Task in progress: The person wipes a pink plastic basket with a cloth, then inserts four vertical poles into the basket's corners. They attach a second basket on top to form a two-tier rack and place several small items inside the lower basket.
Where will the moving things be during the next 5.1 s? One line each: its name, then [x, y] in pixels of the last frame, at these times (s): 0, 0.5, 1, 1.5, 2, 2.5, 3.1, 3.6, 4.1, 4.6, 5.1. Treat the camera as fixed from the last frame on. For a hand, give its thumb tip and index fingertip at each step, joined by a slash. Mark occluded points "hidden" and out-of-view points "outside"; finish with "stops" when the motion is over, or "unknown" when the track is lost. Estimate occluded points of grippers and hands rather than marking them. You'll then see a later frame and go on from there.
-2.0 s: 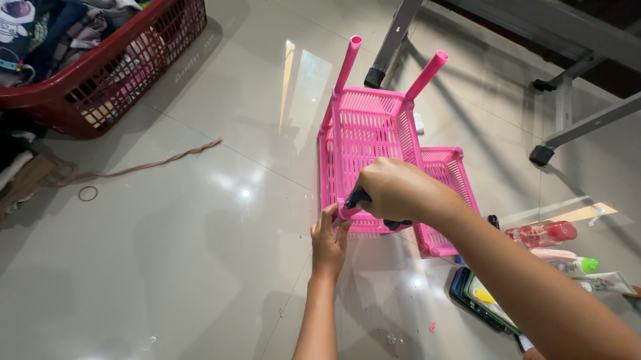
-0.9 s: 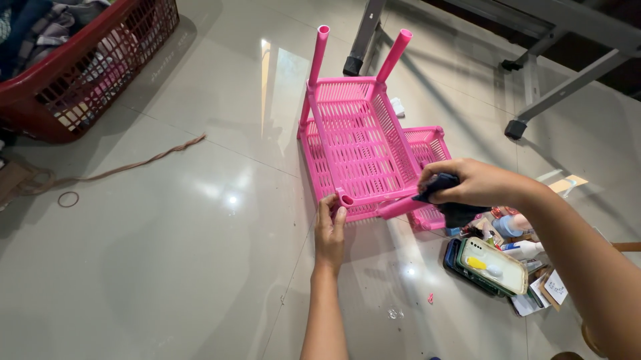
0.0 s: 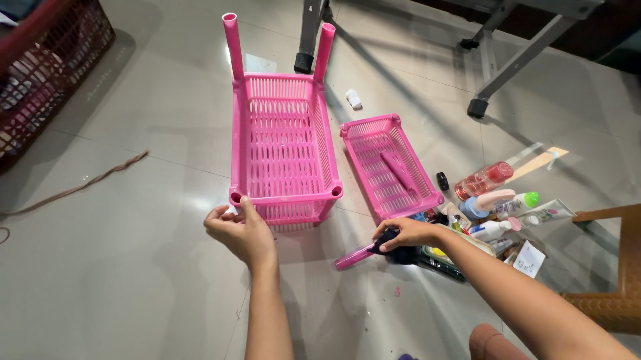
pink plastic rack base: [282, 148] [279, 135] [280, 142] [278, 143] [273, 145] [274, 143] [276, 144] [276, 144] [276, 144] [276, 144] [266, 123]
pink plastic pole: [356, 257] hidden hidden hidden hidden hidden hidden [353, 251] [330, 239] [252, 204] [191, 203]
pink plastic pole: [398, 173] [394, 165] [372, 153] [349, 169] [318, 187] [323, 183] [334, 170] stops
dark navy cloth: [399, 248] [362, 241] [362, 241] [362, 241] [362, 241] [362, 241] [355, 241] [398, 255] [373, 260] stops
left hand: [243, 197]/[228, 207] [326, 198]/[314, 202] [336, 196]/[320, 197] [333, 200]/[317, 202] [331, 201]/[315, 201] [333, 205]/[315, 202] [344, 270]/[339, 249] [331, 255]/[328, 247] [335, 242]/[328, 225] [225, 202]/[216, 186] [255, 196]/[236, 185]
right hand: [383, 245]/[377, 237] [395, 187]/[397, 169] [398, 141]/[388, 139] [377, 166]/[359, 154] [338, 190]/[331, 187] [341, 190]/[331, 189] [363, 256]/[356, 221] [399, 243]/[381, 227] [337, 254]/[334, 250] [299, 201]/[290, 184] [246, 182]/[247, 175]

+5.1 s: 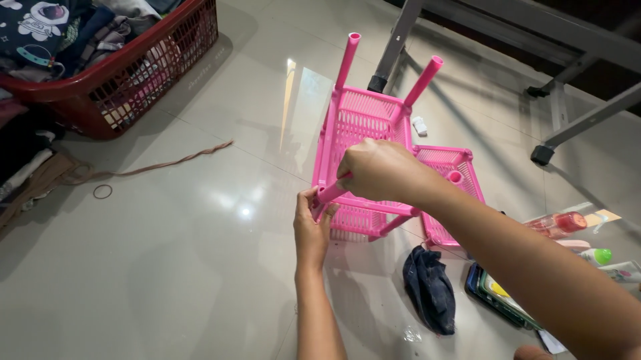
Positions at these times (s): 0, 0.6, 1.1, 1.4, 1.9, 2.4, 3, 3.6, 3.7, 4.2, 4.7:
pink plastic rack base: [363, 140] [367, 168] [362, 141] [362, 141] [373, 142] [363, 158] [343, 169] [357, 169] [358, 169] [364, 177] [346, 170]
pink plastic pole: [333, 192] [331, 176] [315, 185] [315, 190] [337, 200] [396, 178] stops
dark navy cloth: [430, 290] [430, 290] [430, 290] [430, 290] [430, 290] [430, 290] [424, 168] [367, 235] [371, 233] [378, 198] [419, 271]
left hand: [338, 202]/[320, 189] [333, 197]/[328, 191] [324, 202]/[325, 196] [328, 211]/[323, 196] [335, 214]/[316, 216] [362, 203]/[338, 195] [328, 221]/[290, 197] [336, 224]/[313, 205] [338, 224]/[315, 204] [332, 222]/[320, 201] [306, 202]/[301, 193]
right hand: [345, 187]/[344, 181] [349, 168]/[345, 167] [340, 186]/[344, 184] [339, 190]/[342, 184] [320, 175]/[322, 157] [419, 305]/[422, 274] [428, 174]/[429, 164] [356, 250]/[354, 243] [366, 244]/[361, 237] [384, 214]/[382, 211] [413, 253]/[414, 261]

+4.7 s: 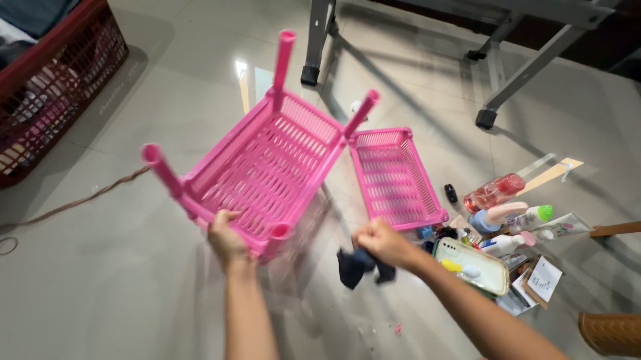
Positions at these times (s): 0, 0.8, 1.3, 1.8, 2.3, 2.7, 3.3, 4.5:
pink plastic rack base: [265, 175] [287, 169] [286, 167] [319, 171] [317, 173] [318, 174] [319, 181] [321, 188]
pink basket with capped corners: [396, 180] [404, 164] [425, 28] [334, 63] [326, 80] [324, 89] [326, 97] [330, 105]
pink plastic pole: [163, 170] [163, 170] [250, 193] [257, 174] [254, 186] [252, 182] [242, 175] hidden
dark navy cloth: [361, 265] [394, 291] stops
left hand: [234, 216]/[230, 206] [174, 192]/[174, 188] [265, 186]/[258, 180] [264, 172]/[259, 156] [256, 171]/[246, 156] [252, 170]/[243, 156] [246, 171]/[238, 161] [229, 149]/[244, 167]
right hand: [357, 246]/[360, 254] [406, 209]/[397, 212] [483, 85]/[465, 96] [430, 65]/[421, 86] [415, 76]/[412, 95] [425, 88]/[419, 104] [442, 110]/[433, 128] [453, 113]/[421, 122]

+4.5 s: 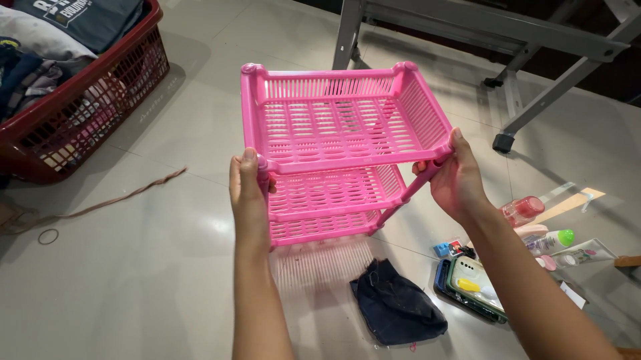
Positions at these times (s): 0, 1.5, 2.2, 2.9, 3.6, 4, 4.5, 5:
pink plastic rack base: [330, 195] [317, 203] [314, 209] [324, 202] [312, 190] [316, 200] [321, 165] [336, 165]
pink basket with capped corners: [343, 118] [322, 129] [318, 134] [328, 130] [346, 130] [355, 122] [366, 115] [374, 116]
pink plastic pole: [421, 181] [421, 181] [403, 196] [401, 197] hidden hidden hidden hidden
left hand: [248, 150]/[259, 169] [417, 199]/[403, 179] [415, 196]/[396, 196] [233, 174]/[231, 184] [346, 209]/[326, 211] [264, 168]/[257, 156] [387, 200]/[374, 179] [411, 208]/[413, 191]
right hand: [458, 126]/[428, 135] [442, 141]/[441, 155] [434, 153]/[414, 157] [440, 151]/[406, 159] [449, 104]/[459, 110] [348, 202]/[342, 173] [433, 178]/[445, 165] [405, 208]/[409, 186]

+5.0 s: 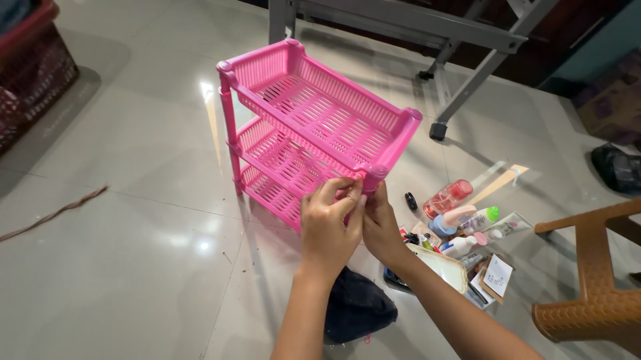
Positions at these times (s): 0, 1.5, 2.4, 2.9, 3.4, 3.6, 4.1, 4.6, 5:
pink plastic rack base: [285, 165] [334, 186] [266, 173] [275, 172] [339, 195] [347, 194] [347, 200] [327, 189] [312, 185]
pink basket with capped corners: [319, 112] [350, 119] [342, 121] [353, 139] [348, 133] [354, 135] [348, 137] [320, 124] [316, 120]
left hand: [362, 202]/[363, 185] [280, 175]/[283, 164] [291, 172]/[293, 180] [301, 184]/[285, 177] [303, 175]/[286, 171] [305, 179]/[287, 174] [297, 180]/[285, 175] [223, 154]/[233, 159] [288, 242]/[280, 238]
right hand: [358, 202]/[360, 179] [453, 131]/[427, 134] [314, 181]/[304, 175] [318, 193]/[311, 188] [442, 76]/[463, 50] [499, 27]/[519, 8] [457, 95]/[443, 94] [428, 254]/[426, 242] [435, 282]/[433, 267]

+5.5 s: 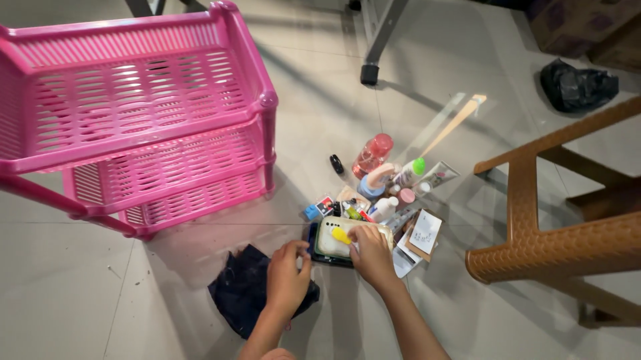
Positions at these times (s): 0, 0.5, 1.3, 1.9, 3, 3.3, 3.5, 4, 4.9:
pink plastic rack base: [170, 175] [170, 175] [170, 175] [170, 175] [154, 168] [152, 161] [136, 154] stops
yellow and white spoon: [345, 238] [371, 292] [356, 291] stops
cream phone case with pink patterned back: [346, 238] [356, 242] [297, 228] [95, 168] [75, 175] [70, 189] [122, 240] [139, 204] [166, 192]
left hand: [305, 257]/[303, 246] [326, 230]/[323, 221] [227, 207]/[227, 201] [100, 232]/[65, 232] [63, 217]/[23, 206] [71, 207]/[34, 198] [84, 215]/[59, 211] [122, 233]/[97, 217] [130, 229]/[93, 217]
right hand: [350, 249]/[350, 236] [375, 295]/[376, 283] [345, 235]/[340, 231] [129, 162]/[160, 135] [83, 191]/[112, 149] [118, 218]/[123, 166] [161, 285]/[157, 232] [138, 224]/[155, 181] [181, 169]/[182, 163]

